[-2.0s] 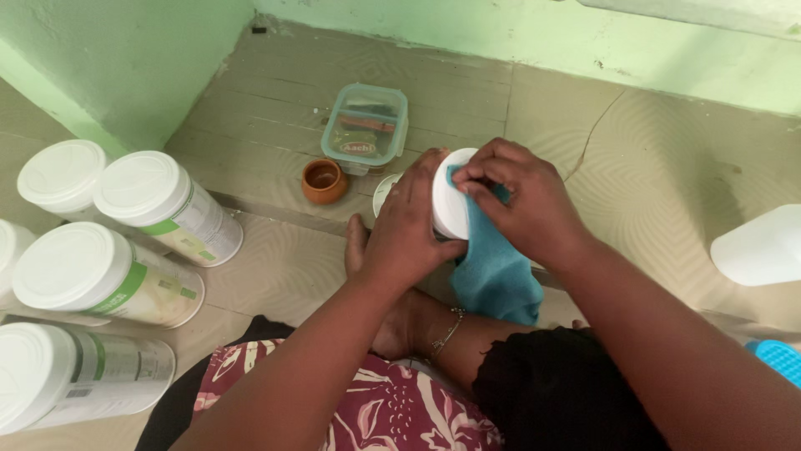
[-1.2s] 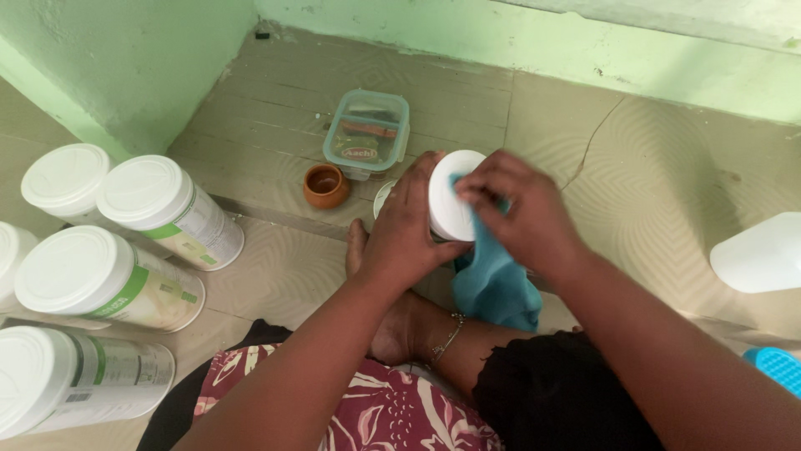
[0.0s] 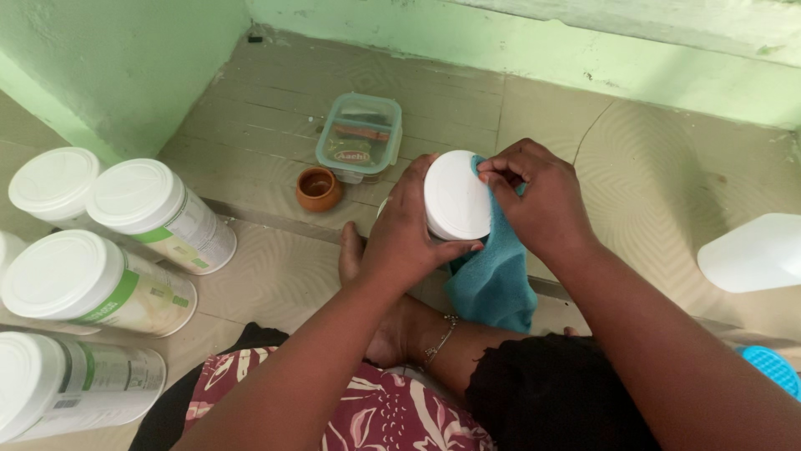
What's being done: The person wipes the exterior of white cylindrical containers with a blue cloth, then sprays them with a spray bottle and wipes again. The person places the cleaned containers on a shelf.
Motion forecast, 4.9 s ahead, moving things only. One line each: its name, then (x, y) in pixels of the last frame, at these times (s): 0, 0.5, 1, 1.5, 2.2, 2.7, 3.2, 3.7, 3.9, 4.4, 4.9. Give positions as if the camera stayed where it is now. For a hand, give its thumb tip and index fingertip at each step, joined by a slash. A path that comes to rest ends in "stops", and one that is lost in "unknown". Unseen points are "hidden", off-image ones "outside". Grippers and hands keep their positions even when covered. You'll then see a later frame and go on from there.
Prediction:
white canister with green label: (458, 200) (455, 199) (459, 203) (451, 208) (435, 191) (428, 188) (443, 201) stops
blue cloth: (494, 272) (496, 272) (495, 272) (489, 275) (484, 269) (484, 259) (477, 250) (481, 239) (476, 262) stops
left hand: (480, 249)/(426, 156) (476, 245)/(423, 155) (478, 251)/(430, 158) (463, 251)/(436, 161) (464, 233)/(401, 148) (449, 222)/(390, 177) (422, 244)/(372, 184) (436, 248)/(383, 184) (439, 250)/(376, 182) (441, 256)/(383, 185) (439, 261)/(388, 180)
right hand: (489, 176)/(483, 170) (488, 181)/(481, 172) (483, 182)/(474, 175) (456, 189)/(445, 179) (482, 194)/(474, 189) (482, 193)/(467, 176) (436, 242)/(415, 207) (429, 249)/(408, 212) (442, 221)/(434, 180) (449, 211)/(444, 171) (456, 207)/(451, 170)

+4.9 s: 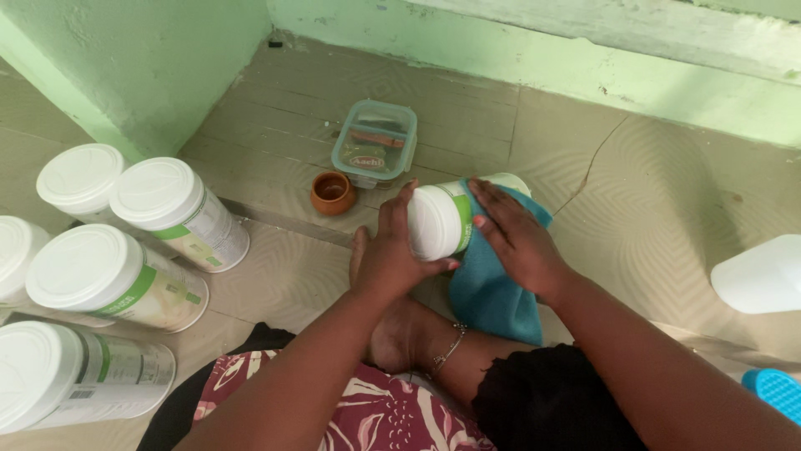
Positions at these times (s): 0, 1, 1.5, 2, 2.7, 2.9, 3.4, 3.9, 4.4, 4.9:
right hand: (475, 217)/(470, 180) (463, 226)/(456, 192) (474, 215)/(465, 187) (463, 237)/(451, 193) (464, 226)/(453, 187) (465, 224)/(459, 186) (488, 212)/(477, 182) (464, 245)/(443, 210) (457, 244)/(447, 204) (458, 240)/(442, 205)

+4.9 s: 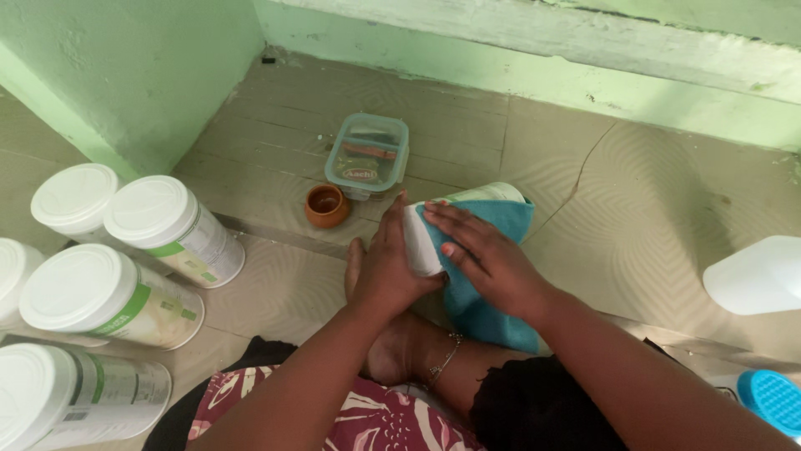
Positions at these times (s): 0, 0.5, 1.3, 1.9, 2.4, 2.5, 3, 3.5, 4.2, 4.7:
blue cloth: (488, 276) (492, 284) (488, 282) (489, 284) (489, 286) (489, 287) (536, 290) (495, 283) (492, 287) (490, 287)
left hand: (446, 281)/(398, 197) (446, 265)/(388, 209) (446, 286)/(415, 205) (441, 289)/(417, 203) (437, 287)/(417, 200) (447, 283)/(411, 201) (438, 255)/(390, 186) (451, 271)/(398, 199) (451, 275)/(410, 192) (440, 283)/(417, 201)
right hand: (448, 252)/(432, 218) (478, 230)/(470, 203) (458, 237)/(443, 210) (477, 223)/(464, 196) (488, 226)/(485, 207) (490, 230)/(484, 214) (548, 241)/(530, 242) (501, 214)/(493, 202) (472, 232)/(458, 210) (462, 236)/(449, 214)

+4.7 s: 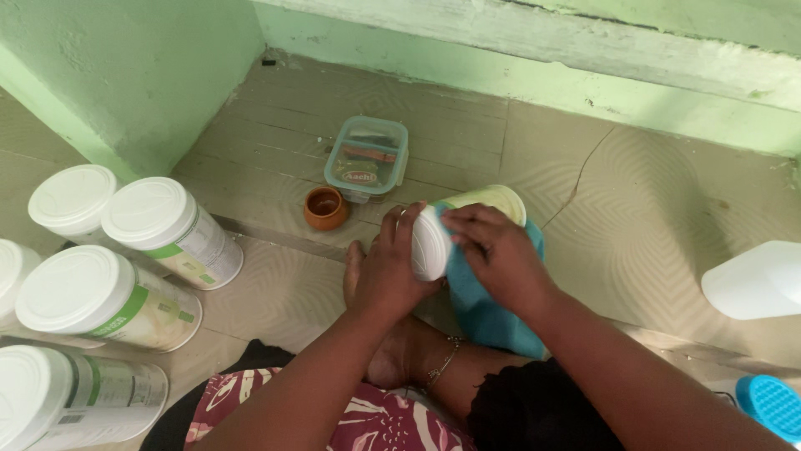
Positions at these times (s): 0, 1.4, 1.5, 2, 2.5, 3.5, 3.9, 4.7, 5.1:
white canister with green label: (463, 223) (466, 224) (463, 228) (462, 231) (460, 234) stops
blue cloth: (491, 292) (490, 295) (492, 295) (492, 296) (493, 296) (510, 293) stops
left hand: (440, 287)/(417, 205) (440, 287)/(409, 211) (442, 287)/(405, 210) (440, 294)/(416, 206) (443, 288)/(408, 201) (447, 271)/(394, 212) (445, 269)/(389, 209) (446, 277)/(393, 207) (445, 289)/(396, 200)
right hand: (463, 241)/(449, 218) (457, 247)/(442, 231) (469, 234)/(454, 216) (477, 229)/(459, 208) (474, 231)/(457, 213) (528, 220)/(516, 208) (485, 239)/(471, 219) (522, 223)/(506, 204) (479, 235)/(464, 217)

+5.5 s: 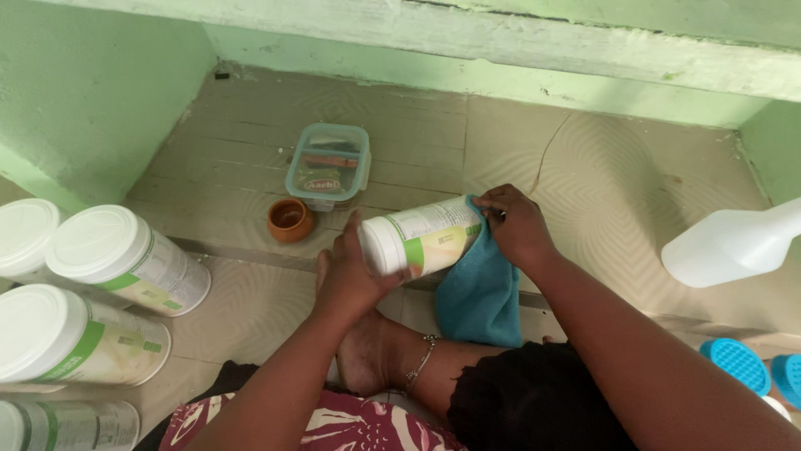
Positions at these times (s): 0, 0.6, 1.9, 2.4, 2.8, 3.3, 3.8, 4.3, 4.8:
left hand: (415, 277)/(351, 213) (410, 265)/(356, 206) (410, 289)/(377, 200) (412, 256)/(357, 202) (415, 275)/(364, 205) (413, 279)/(367, 204) (410, 280)/(372, 203) (410, 280)/(354, 194) (412, 270)/(357, 204)
right hand: (490, 213)/(476, 202) (458, 230)/(442, 210) (490, 213)/(472, 198) (484, 220)/(467, 201) (478, 224)/(459, 206) (451, 236)/(434, 219) (438, 240)/(419, 221) (489, 218)/(473, 201) (440, 245)/(423, 225)

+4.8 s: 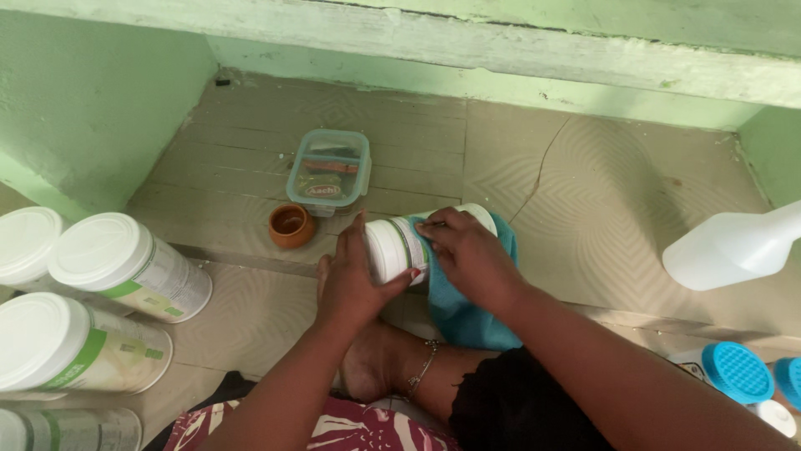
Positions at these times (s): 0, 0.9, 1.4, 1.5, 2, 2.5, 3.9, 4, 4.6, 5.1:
white canister with green label: (422, 243) (423, 240) (424, 244) (424, 242) (428, 246) (426, 249) (429, 241) (430, 240) (421, 216) (408, 226)
blue cloth: (469, 292) (478, 290) (471, 293) (470, 290) (471, 294) (471, 296) (478, 287) (479, 287) (480, 274) (455, 294)
left hand: (414, 276)/(358, 210) (410, 287)/(364, 209) (422, 285)/(363, 219) (422, 284)/(367, 214) (416, 295)/(378, 220) (411, 298)/(380, 221) (412, 293)/(389, 216) (407, 295)/(385, 220) (407, 285)/(365, 220) (414, 283)/(370, 218)
right hand: (441, 250)/(424, 231) (493, 223)/(479, 204) (455, 241)/(434, 223) (450, 242)/(430, 224) (447, 246)/(428, 228) (463, 240)/(444, 221) (482, 221)/(460, 201) (499, 215)/(481, 197) (483, 192)/(464, 172) (438, 233)/(410, 214)

